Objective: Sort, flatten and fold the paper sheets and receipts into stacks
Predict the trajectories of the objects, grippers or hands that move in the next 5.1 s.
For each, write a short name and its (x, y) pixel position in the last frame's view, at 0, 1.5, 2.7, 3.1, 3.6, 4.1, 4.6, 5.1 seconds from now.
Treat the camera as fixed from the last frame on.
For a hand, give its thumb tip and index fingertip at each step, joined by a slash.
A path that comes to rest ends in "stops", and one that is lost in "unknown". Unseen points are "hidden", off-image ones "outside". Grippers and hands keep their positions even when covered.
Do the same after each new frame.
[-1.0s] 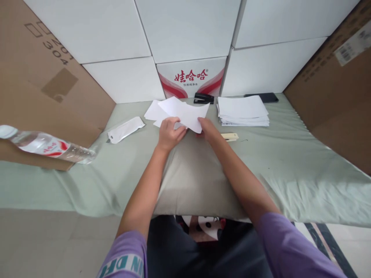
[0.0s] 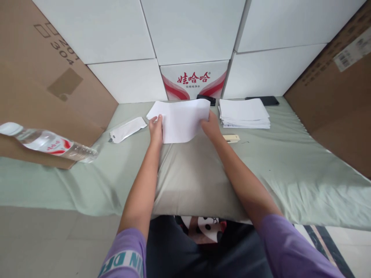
printed white receipt sheets: (183, 121) (200, 140) (200, 142) (200, 141) (199, 147) (199, 154) (204, 161) (213, 169)
right hand: (202, 120)/(199, 114) (218, 142)/(219, 139) (219, 147)/(216, 145) (217, 148)/(216, 148) (211, 150)/(210, 130) (210, 146)/(204, 148) (215, 147)/(216, 150) (221, 153)/(222, 156)

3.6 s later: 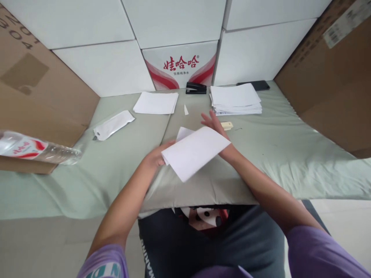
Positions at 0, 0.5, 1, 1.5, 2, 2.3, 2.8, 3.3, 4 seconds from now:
printed white receipt sheets: (192, 136) (192, 143) (198, 151) (208, 158) (211, 159) (212, 159) (210, 159) (211, 160) (214, 161)
right hand: (204, 138)/(202, 117) (203, 134)/(197, 137) (209, 136)/(209, 139) (215, 142)/(216, 145) (228, 126)/(230, 135) (216, 105)/(216, 109) (207, 115)/(205, 116) (209, 115)/(208, 116) (206, 118)/(204, 119)

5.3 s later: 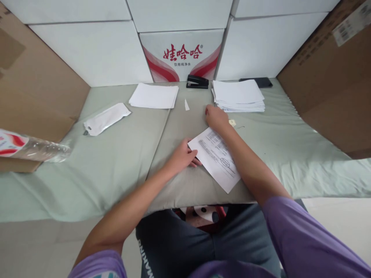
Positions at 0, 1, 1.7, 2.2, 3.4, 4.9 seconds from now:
printed white receipt sheets: (216, 158) (216, 158) (211, 155) (185, 130) (170, 107) (242, 87)
left hand: (198, 151)/(195, 144) (198, 152)/(196, 143) (195, 150)/(193, 142) (166, 130)/(161, 123) (151, 117)/(145, 111) (170, 127)/(166, 118)
right hand: (210, 113)/(207, 114) (210, 114)/(205, 111) (210, 112)/(205, 106) (195, 111)/(196, 118) (195, 107)/(197, 115) (256, 98)/(263, 93)

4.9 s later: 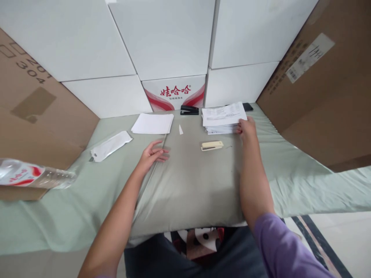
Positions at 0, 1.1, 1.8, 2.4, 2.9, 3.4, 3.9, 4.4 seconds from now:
white paper sheets: (152, 124) (152, 124) (152, 124) (152, 124) (152, 124) (154, 124) (158, 124) (173, 128)
left hand: (164, 151)/(162, 142) (165, 151)/(164, 144) (166, 152)/(166, 147) (164, 140)/(162, 132) (166, 135)/(167, 130) (159, 129)/(158, 133) (158, 126)/(159, 128) (161, 130)/(161, 126)
right hand: (237, 122)/(242, 118) (233, 120)/(234, 119) (214, 126)/(212, 125) (185, 122)/(183, 127) (168, 146)/(168, 150) (169, 145)/(170, 149) (172, 138)/(171, 137) (180, 139)/(181, 130)

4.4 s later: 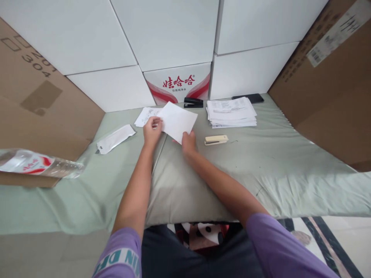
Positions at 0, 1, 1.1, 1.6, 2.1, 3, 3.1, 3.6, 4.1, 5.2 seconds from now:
white paper sheets: (176, 121) (174, 122) (171, 126) (168, 127) (168, 125) (176, 135) (177, 139) (177, 150) (179, 149) (177, 145)
left hand: (163, 123)/(164, 119) (171, 139)/(167, 141) (163, 134)/(161, 136) (154, 128)/(148, 122) (155, 128)/(152, 122) (154, 142)/(154, 133) (157, 145)/(157, 137) (163, 145)/(163, 139) (165, 147)/(165, 139) (163, 140)/(162, 136)

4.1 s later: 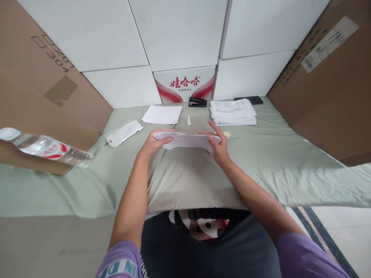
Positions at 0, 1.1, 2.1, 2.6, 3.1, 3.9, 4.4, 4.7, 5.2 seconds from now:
white paper sheets: (187, 141) (184, 137) (183, 142) (186, 147) (189, 140) (181, 140) (185, 153) (192, 159) (198, 158)
left hand: (173, 139)/(173, 132) (172, 132)/(170, 130) (170, 134)/(168, 132) (175, 147)/(181, 140) (173, 133)/(173, 127) (168, 138)/(168, 137) (170, 145)/(170, 145) (174, 153)/(174, 153) (179, 154)/(181, 152)
right hand: (207, 136)/(208, 122) (201, 138)/(199, 136) (205, 138)/(202, 132) (206, 139)/(202, 124) (208, 135)/(205, 133) (207, 132)/(202, 141) (203, 145)/(202, 146) (209, 148)/(211, 149) (225, 133)/(226, 141)

